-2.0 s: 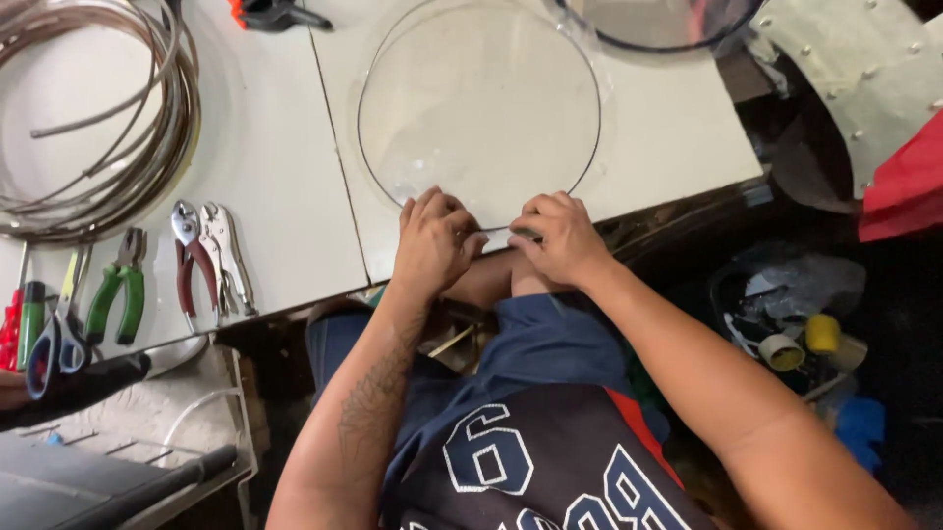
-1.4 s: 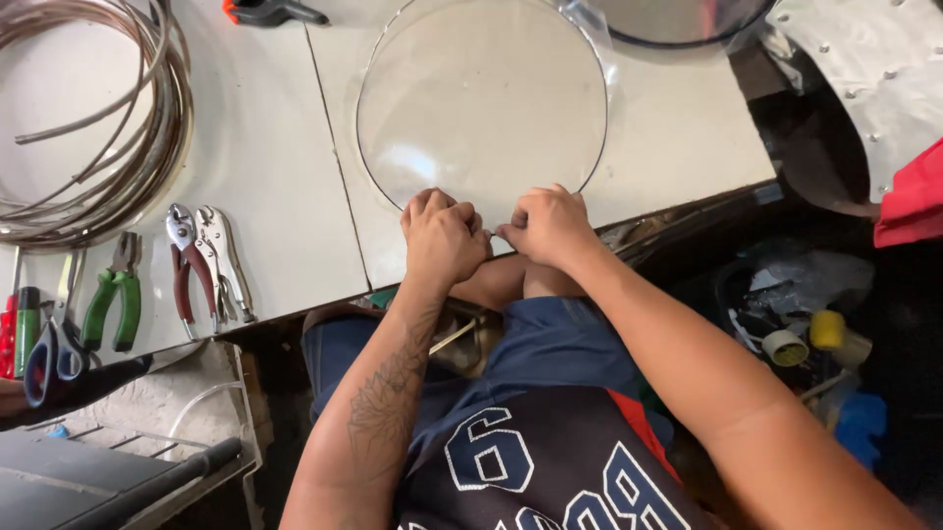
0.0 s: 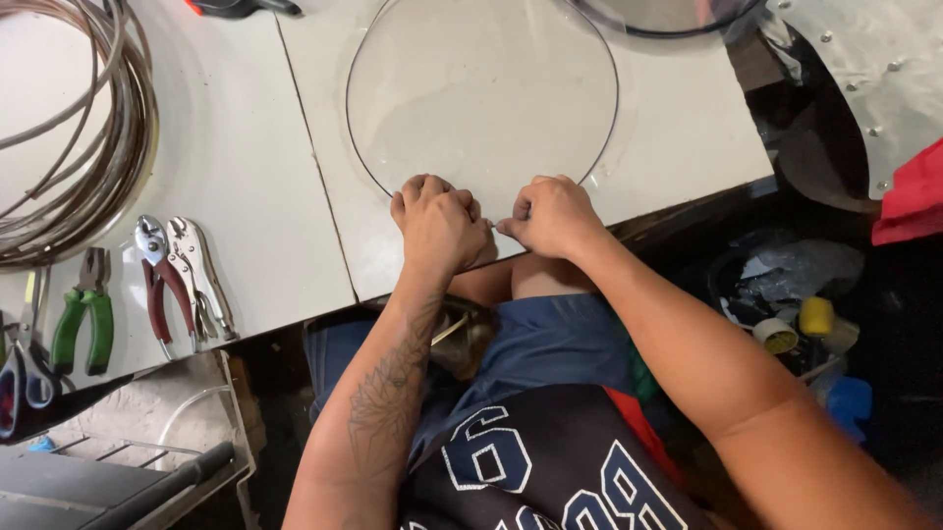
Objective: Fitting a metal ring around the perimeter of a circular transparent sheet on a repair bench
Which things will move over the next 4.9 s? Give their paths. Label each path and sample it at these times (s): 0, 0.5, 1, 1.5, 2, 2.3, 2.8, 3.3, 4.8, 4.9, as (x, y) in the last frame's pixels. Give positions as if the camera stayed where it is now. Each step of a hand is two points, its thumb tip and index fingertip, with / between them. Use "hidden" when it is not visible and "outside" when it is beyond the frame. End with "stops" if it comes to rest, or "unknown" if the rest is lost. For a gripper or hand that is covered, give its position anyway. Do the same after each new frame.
clear round sheet with thin metal ring: (482, 97) (480, 98) (501, 90) (488, 97) (474, 108) (447, 129) (470, 103) (467, 104) (485, 96) (484, 96)
left hand: (477, 224)/(470, 220) (483, 227)/(478, 216) (493, 277)/(495, 245) unknown
right hand: (502, 227)/(521, 222) (502, 223)/(515, 221) (574, 261)/(584, 234) (646, 226)/(650, 218) (581, 180)/(582, 170) (539, 232)/(541, 224) (523, 236)/(530, 232) (511, 232)/(529, 229) (519, 222)/(532, 222) (516, 219)/(529, 220)

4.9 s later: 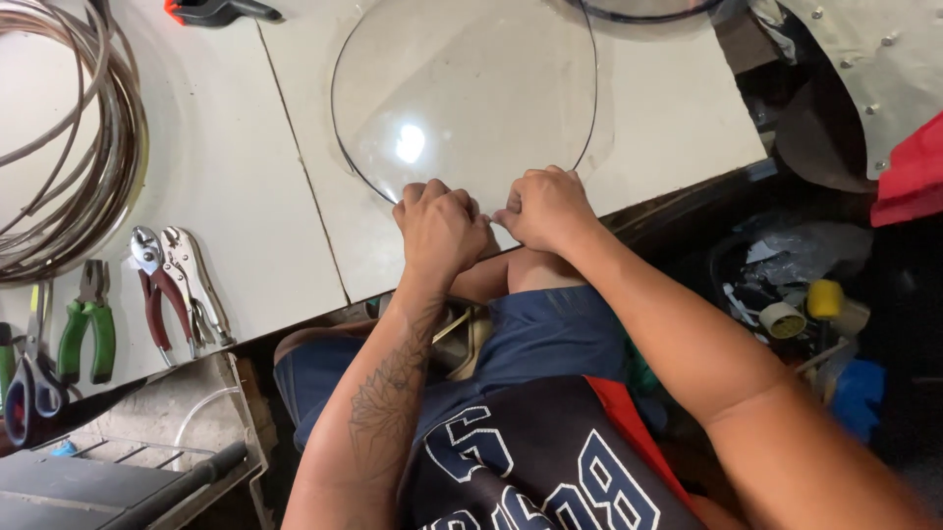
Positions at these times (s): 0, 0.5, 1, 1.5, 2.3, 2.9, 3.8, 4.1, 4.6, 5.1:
clear round sheet with thin metal ring: (464, 90) (484, 83) (484, 82) (471, 79) (474, 85) (474, 88) (453, 85) (452, 81) (460, 70) (456, 74)
left hand: (479, 223)/(467, 219) (469, 214)/(463, 213) (474, 215)/(463, 213) (456, 208)/(458, 198) (478, 218)/(467, 221) (486, 219)/(479, 205) (455, 210)/(448, 211) (446, 207)/(444, 207) (460, 209)/(457, 212) (465, 208)/(453, 207)
right hand: (502, 213)/(516, 213) (492, 225)/(497, 216) (497, 215)/(506, 213) (493, 208)/(501, 211) (503, 218)/(513, 214) (505, 206)/(510, 210) (490, 211)/(504, 206) (481, 210)/(504, 204) (475, 208)/(496, 200) (488, 203)/(496, 203)

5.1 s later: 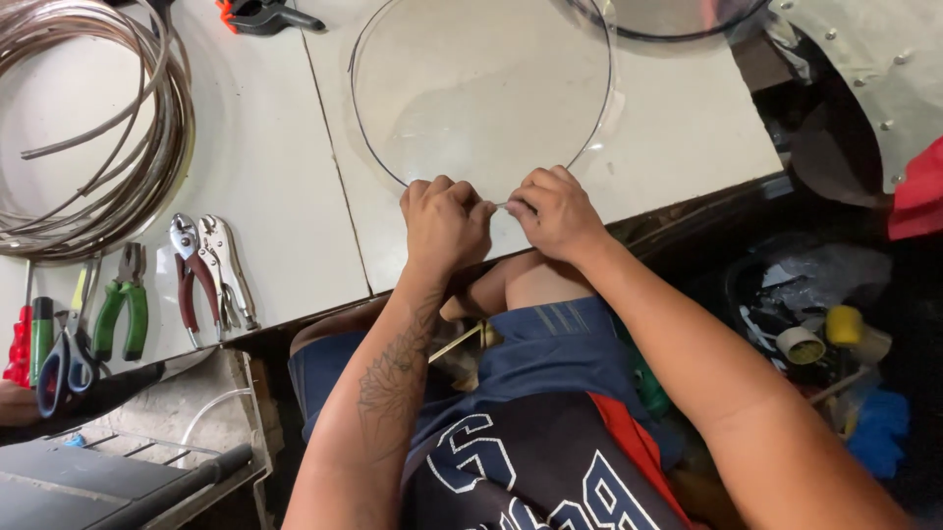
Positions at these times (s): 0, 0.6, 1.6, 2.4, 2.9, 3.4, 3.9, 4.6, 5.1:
clear round sheet with thin metal ring: (482, 85) (474, 86) (494, 96) (490, 97) (489, 92) (484, 92) (488, 101) (485, 101) (489, 113)
left hand: (485, 209)/(474, 209) (484, 208)/(475, 200) (482, 213)/(470, 211) (475, 216)/(475, 209) (485, 223)/(477, 221) (487, 213)/(471, 212) (473, 230)/(465, 228) (489, 221)/(472, 220) (481, 237)/(473, 235)
right hand: (507, 205)/(514, 206) (503, 201)/(517, 201) (508, 218)/(519, 216) (502, 218)/(512, 211) (515, 224)/(520, 219) (508, 208)/(520, 211) (527, 231)/(531, 224) (510, 216)/(522, 217) (524, 241)/(530, 231)

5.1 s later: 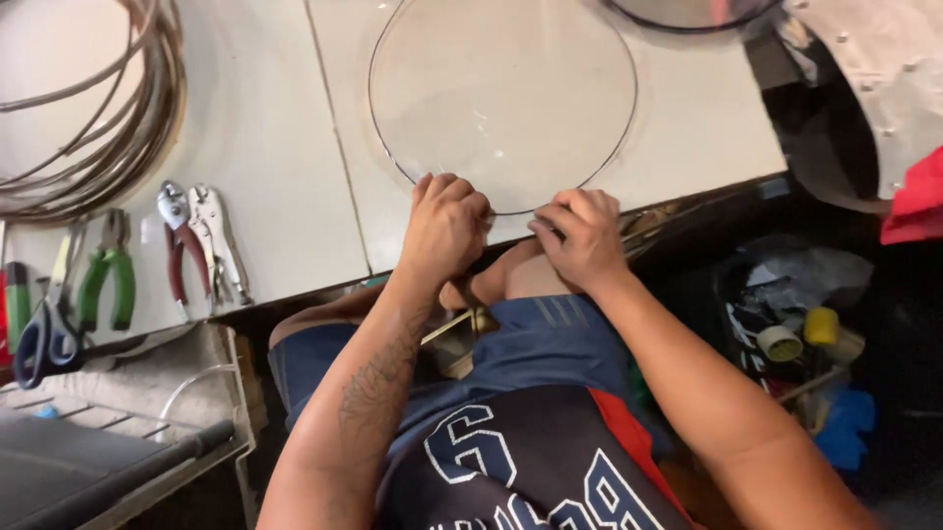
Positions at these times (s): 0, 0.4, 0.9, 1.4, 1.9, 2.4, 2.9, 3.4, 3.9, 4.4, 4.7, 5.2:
clear round sheet with thin metal ring: (502, 88) (489, 82) (489, 76) (511, 81) (512, 80) (510, 78) (524, 84) (519, 83) (523, 81) (525, 99) (518, 101) (507, 97)
left hand: (487, 216)/(479, 214) (488, 212)/(478, 212) (478, 206)/(473, 208) (491, 218)/(485, 212) (492, 210)/(483, 209) (493, 208)/(488, 203) (486, 226)/(481, 216) (482, 208)/(472, 205) (480, 212)/(474, 207) (486, 222)/(473, 220) (482, 217)/(468, 213) (467, 223)/(455, 217)
right hand: (530, 223)/(537, 213) (520, 211)/(531, 209) (503, 204)/(524, 202) (513, 221)/(520, 211) (518, 213)/(528, 210) (514, 203)/(527, 204) (520, 223)/(521, 218) (509, 212)/(523, 212) (505, 220)/(513, 212) (512, 235)/(521, 227) (505, 221)/(518, 222) (499, 228)/(506, 223)

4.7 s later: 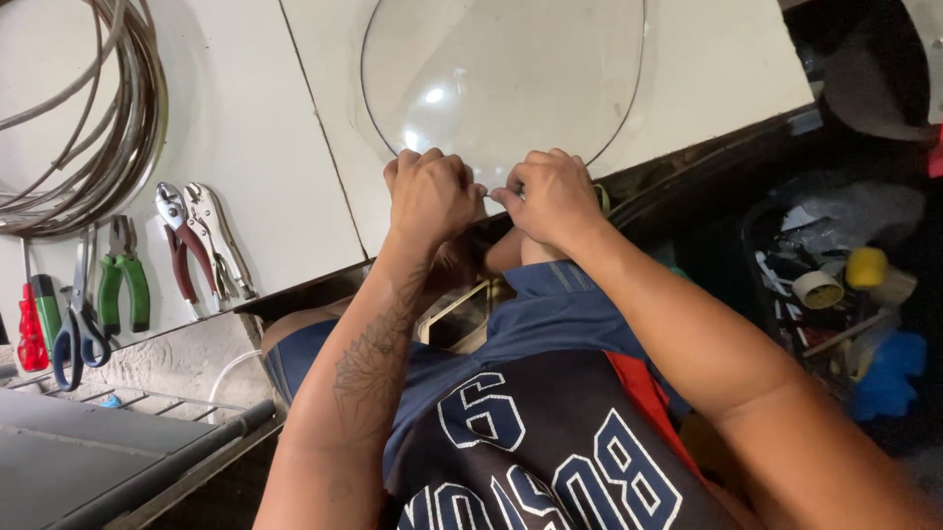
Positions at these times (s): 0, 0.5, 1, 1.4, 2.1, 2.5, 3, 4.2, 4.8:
clear round sheet with thin metal ring: (502, 62) (488, 59) (471, 78) (466, 74) (464, 67) (460, 70) (467, 62) (485, 54) (475, 68)
left hand: (476, 192)/(461, 190) (460, 200)/(447, 195) (470, 215)/(459, 212) (467, 207)/(454, 204) (474, 216)/(469, 209) (473, 202)/(461, 201) (461, 202)/(459, 188) (471, 191)/(470, 188) (467, 212)/(458, 210)
right hand: (499, 194)/(514, 194) (493, 203)/(501, 197) (491, 218)/(495, 210) (491, 202)/(505, 201) (496, 215)/(497, 202) (501, 199)/(512, 192) (486, 207)/(491, 198) (504, 203)/(507, 196) (506, 211)/(510, 203)

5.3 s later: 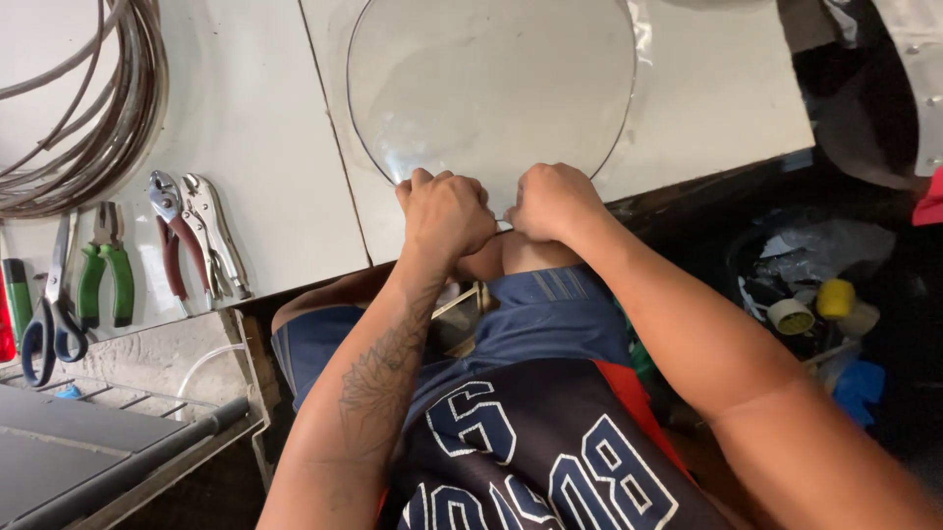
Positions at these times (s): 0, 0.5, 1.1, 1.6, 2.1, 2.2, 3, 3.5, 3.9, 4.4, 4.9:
clear round sheet with thin metal ring: (492, 82) (503, 107) (435, 93) (435, 93) (435, 93) (435, 93) (435, 93) (435, 93) (435, 93) (435, 93) (447, 108)
left hand: (477, 220)/(477, 218) (499, 299)/(503, 262) (471, 351)/(439, 298) (393, 376)/(350, 336) (348, 327)/(317, 303) (354, 331)/(322, 306) (304, 369)/(269, 352) (316, 367)/(279, 347) (383, 336)/(347, 303) (455, 235)/(445, 218) (473, 177)/(446, 131)
right hand: (516, 216)/(526, 217) (560, 256)/(575, 221) (588, 219)/(627, 176) (539, 318)/(548, 276) (573, 282)/(583, 270) (579, 277)/(584, 268) (606, 276)/(608, 264) (584, 292)/(581, 272) (649, 226)/(652, 228) (579, 285)/(597, 253) (506, 285)/(549, 236)

